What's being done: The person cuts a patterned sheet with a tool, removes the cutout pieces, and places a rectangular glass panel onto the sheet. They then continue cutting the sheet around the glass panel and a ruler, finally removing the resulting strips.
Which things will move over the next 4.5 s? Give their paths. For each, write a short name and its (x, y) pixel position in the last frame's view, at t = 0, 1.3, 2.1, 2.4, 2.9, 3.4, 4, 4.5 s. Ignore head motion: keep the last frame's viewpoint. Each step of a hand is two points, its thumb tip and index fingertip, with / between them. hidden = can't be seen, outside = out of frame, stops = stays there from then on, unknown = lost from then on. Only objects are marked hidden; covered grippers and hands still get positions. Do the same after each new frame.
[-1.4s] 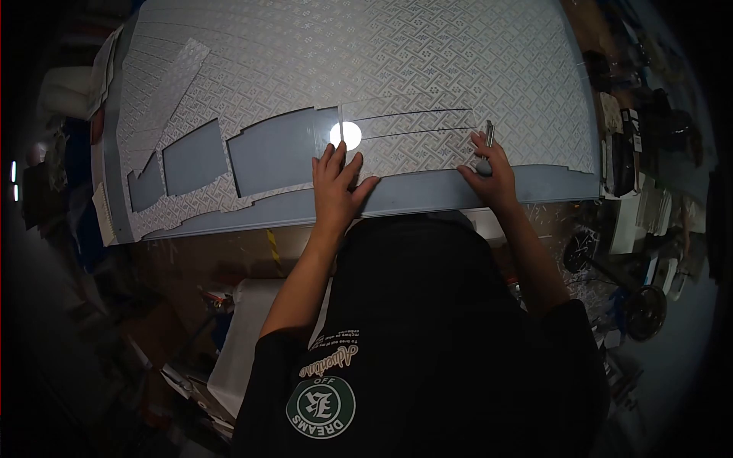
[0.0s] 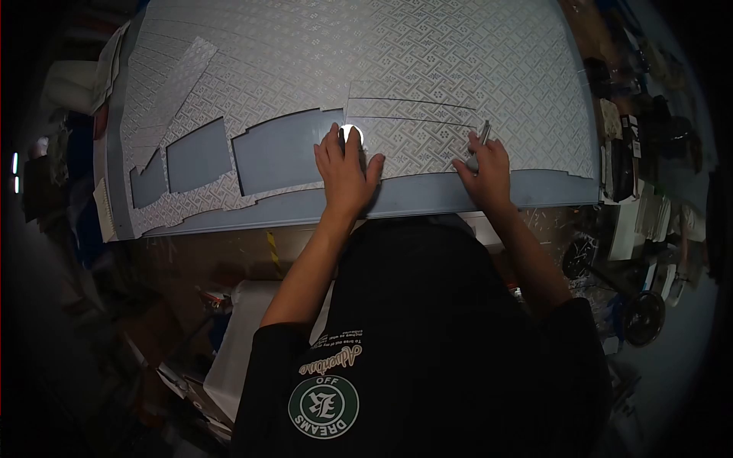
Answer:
clear glass panel with two black lines: (412, 113) (416, 136) stops
left hand: (383, 159)/(360, 131) (374, 172)/(358, 140) stops
right hand: (458, 165)/(467, 141) (470, 163)/(480, 144) stops

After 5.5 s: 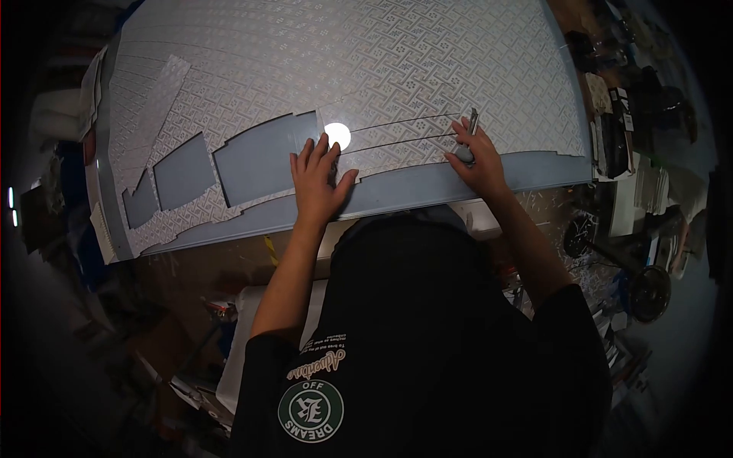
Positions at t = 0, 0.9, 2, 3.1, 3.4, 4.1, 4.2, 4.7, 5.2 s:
grey utility knife: (470, 133) (470, 134) (484, 157) (478, 161) (476, 149) (468, 99) (473, 95) (460, 78) (455, 82)
right hand: (449, 155)/(456, 135) (449, 154)/(454, 131) (480, 161)/(487, 152) (474, 164)/(481, 159) (469, 147)/(476, 142) (464, 99)/(471, 94) (470, 93)/(477, 87) (459, 84)/(455, 78) (451, 88)/(451, 81)

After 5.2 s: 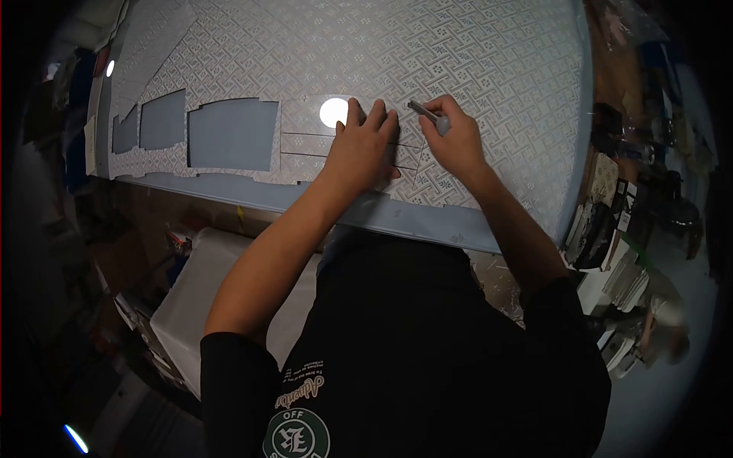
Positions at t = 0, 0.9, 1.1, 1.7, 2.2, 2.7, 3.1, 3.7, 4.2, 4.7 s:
grey utility knife: (428, 114) (410, 120) (417, 119) (383, 93) (319, 88) (309, 90) (287, 70) (426, 193) (424, 196) (393, 193)
left hand: (390, 174)/(395, 113) (384, 160)/(388, 111) (392, 170)/(375, 114) (391, 175)/(373, 114) (383, 167)/(370, 114) (371, 162)/(339, 110) (372, 163)/(339, 113) (372, 157)/(324, 110) stops
right hand: (420, 120)/(425, 111) (403, 119)/(415, 116) (412, 118)/(423, 113) (379, 98)/(375, 87) (317, 94)/(316, 82) (310, 98)/(305, 87) (286, 82)/(288, 69) (423, 200)/(420, 190) (430, 202)/(424, 192) (393, 197)/(387, 191)

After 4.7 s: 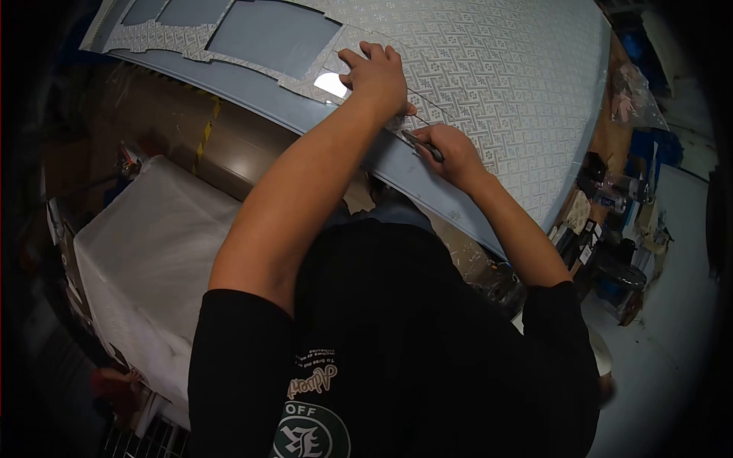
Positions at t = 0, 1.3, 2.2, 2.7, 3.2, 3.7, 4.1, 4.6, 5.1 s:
grey utility knife: (424, 144) (337, 95) (308, 98) (320, 67) (340, 34) (359, 41) (371, 39) (366, 45) (403, 118)
clear glass panel with two black lines: (387, 88) (387, 88) (387, 88) (387, 88) (387, 88) (387, 88) (387, 88) (387, 88) (435, 110)
left hand: (406, 109)/(384, 48) (336, 76)/(370, 41) (345, 86)/(389, 55) (348, 67)/(378, 64) (365, 48)/(379, 50) (379, 46)/(394, 55) (385, 47)/(395, 54) (385, 48)/(394, 45) (357, 35)/(377, 34)
right hand: (421, 149)/(420, 140) (332, 99)/(334, 89) (302, 100)/(312, 93) (316, 67)/(324, 65) (335, 35)/(343, 32) (352, 37)/(364, 37) (366, 38)/(378, 37) (358, 42)/(370, 42) (395, 112)/(415, 104)

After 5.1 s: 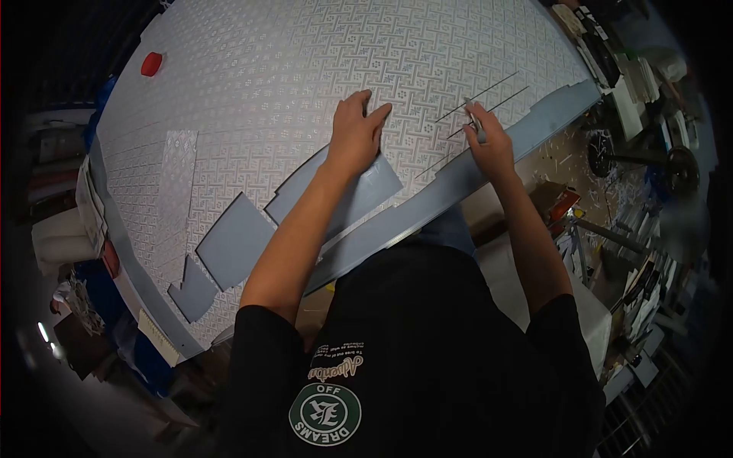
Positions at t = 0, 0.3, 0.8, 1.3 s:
grey utility knife: (475, 124) (517, 78) (523, 64) (426, 80)
clear glass panel with two black lines: (481, 96) (520, 59) (529, 42) (525, 36)
rectangular patterned sheet cutout: (429, 124) (432, 119) (461, 115) (435, 130)
left hand: (379, 120)/(389, 103) (425, 106)/(410, 85) (445, 97)/(435, 92) (448, 96)/(438, 89)
right hand: (465, 127)/(469, 108) (509, 84)/(511, 68) (518, 69)/(517, 53) (429, 82)/(418, 73)

